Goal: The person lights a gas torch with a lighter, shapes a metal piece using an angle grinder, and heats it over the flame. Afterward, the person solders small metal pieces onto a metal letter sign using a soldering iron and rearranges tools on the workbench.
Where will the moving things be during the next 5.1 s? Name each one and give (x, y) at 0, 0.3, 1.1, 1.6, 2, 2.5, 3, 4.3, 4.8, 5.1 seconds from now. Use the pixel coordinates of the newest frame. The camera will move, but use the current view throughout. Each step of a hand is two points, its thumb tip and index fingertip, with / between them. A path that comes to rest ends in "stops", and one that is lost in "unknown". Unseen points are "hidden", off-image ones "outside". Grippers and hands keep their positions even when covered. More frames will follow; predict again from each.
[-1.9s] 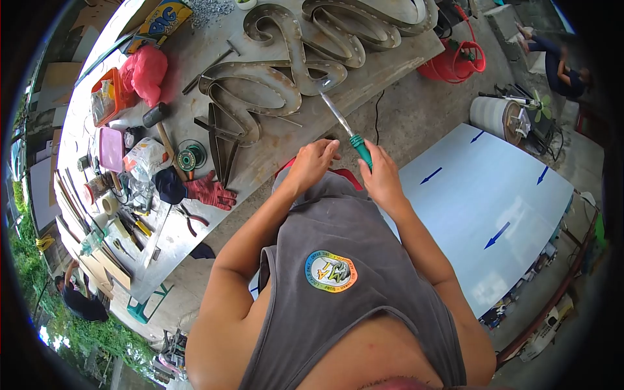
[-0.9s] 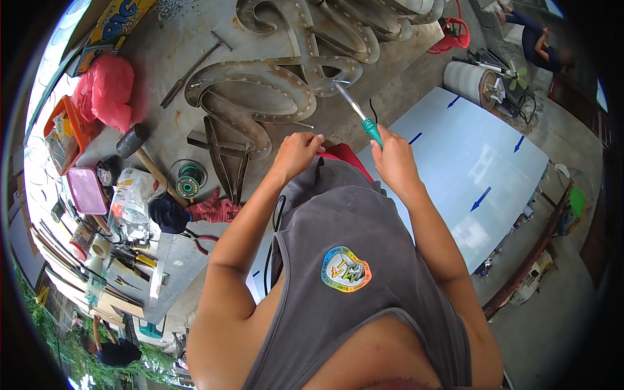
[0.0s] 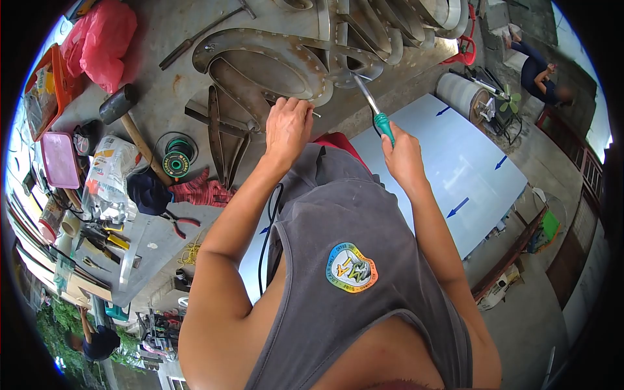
left hand: (310, 113)/(309, 107) (307, 109)/(308, 100) (307, 107)/(306, 102) (307, 106)/(304, 101) (300, 103)/(302, 96) stops

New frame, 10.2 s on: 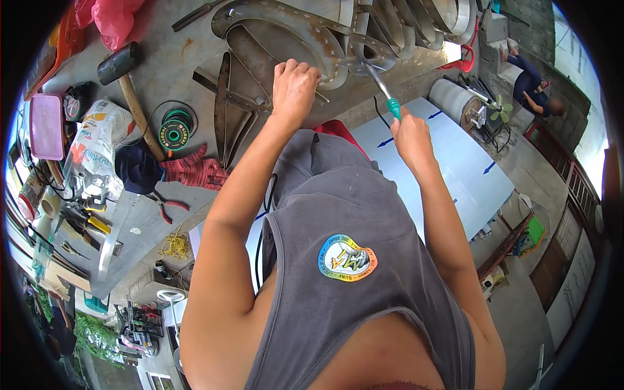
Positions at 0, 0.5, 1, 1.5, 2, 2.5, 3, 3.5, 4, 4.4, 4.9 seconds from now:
soldering iron with green handle: (388, 97) (387, 97) (388, 97) (389, 96) (389, 97) (392, 97) (416, 112) (431, 119) (454, 114) (461, 107) (459, 108)
left hand: (316, 80)/(317, 76) (316, 80)/(317, 76) (317, 80)/(316, 76) (317, 80)/(317, 76) (316, 80)/(317, 77) (317, 81)/(317, 77) (317, 80)/(318, 77) (341, 76)/(342, 69) (361, 79)/(357, 76) (391, 73)/(386, 68) (386, 71)/(379, 67)
right hand: (396, 121)/(402, 118) (397, 122)/(401, 117) (397, 122)/(402, 116) (398, 121)/(402, 116) (400, 122)/(404, 117) (404, 122)/(407, 119) (428, 139)/(428, 127) (438, 144)/(433, 134) (461, 132)/(452, 126) (469, 122)/(461, 117) (466, 123)/(458, 118)

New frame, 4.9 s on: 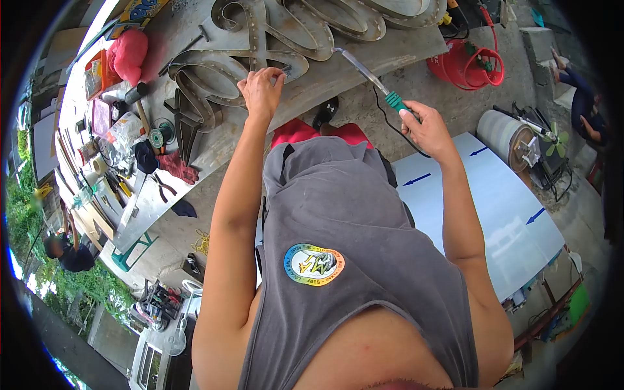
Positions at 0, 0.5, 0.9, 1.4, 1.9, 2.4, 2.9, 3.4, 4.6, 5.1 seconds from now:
soldering iron with green handle: (386, 93) (383, 93) (385, 95) (375, 84) (338, 78) (295, 80) (287, 75) (289, 71) (419, 80) (436, 78)
left hand: (283, 77)/(279, 75) (283, 77)/(279, 75) (276, 79)/(273, 78) (253, 119)/(250, 118) (234, 125)/(232, 125) (217, 131)/(216, 130) (216, 141)/(215, 139) (215, 135)/(217, 133) (285, 143)/(282, 141) (291, 150)/(290, 148)
right hand: (399, 111)/(397, 110) (398, 111)/(394, 111) (404, 112)/(392, 111) (395, 101)/(383, 102) (358, 95)/(350, 99) (312, 96)/(308, 101) (301, 96)/(298, 95) (302, 96)/(299, 94) (421, 110)/(419, 110) (440, 107)/(435, 105)

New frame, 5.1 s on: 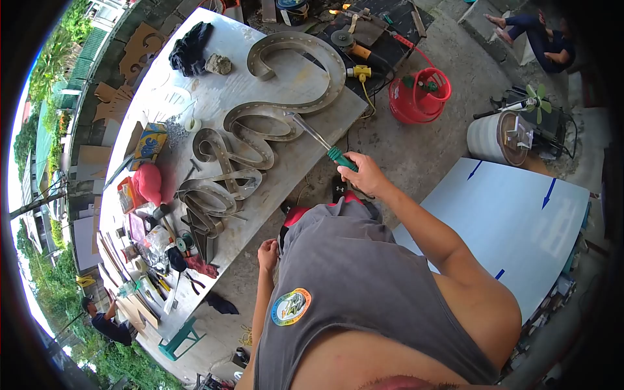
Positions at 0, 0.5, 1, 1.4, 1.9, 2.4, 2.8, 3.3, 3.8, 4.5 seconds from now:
soldering iron with green handle: (328, 147) (326, 146) (274, 172) (249, 175) (216, 180) (208, 177) (216, 166) (225, 150) (213, 75) (221, 72)
left hand: (274, 240)/(274, 239) (279, 241)/(279, 239) (285, 247)/(286, 245) (268, 250)/(270, 249) (242, 257)/(245, 255) (238, 258)/(243, 257) (247, 255)/(252, 254) (253, 256)/(257, 254) (252, 259)/(256, 258) (251, 265)/(255, 265)
right hand: (339, 168)/(341, 168) (339, 167)/(339, 162) (292, 180)/(292, 169) (264, 188)/(264, 177) (227, 194)/(231, 184) (216, 192)/(220, 182) (226, 176)/(229, 174) (235, 159)/(237, 159) (223, 95)/(226, 87) (227, 82)/(232, 76)

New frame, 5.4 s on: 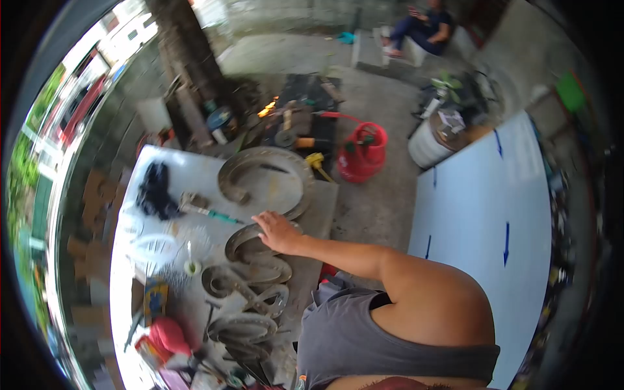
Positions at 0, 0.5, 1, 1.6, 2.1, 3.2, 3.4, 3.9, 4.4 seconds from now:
left hand: (312, 345)/(311, 345) (325, 310)/(324, 305) (398, 267)/(394, 262) (421, 220)/(417, 221) (342, 252)/(340, 256) (362, 239)/(360, 241) (354, 242)/(352, 244) (396, 215)/(390, 217) (398, 214)/(396, 220)
right hand: (262, 235)/(256, 216) (460, 229)/(466, 220) (521, 208)/(522, 202) (517, 251)/(517, 247) (464, 218)/(461, 213) (454, 218)/(451, 215) (453, 209)/(450, 207) (464, 165)/(461, 165) (459, 157)/(455, 155)

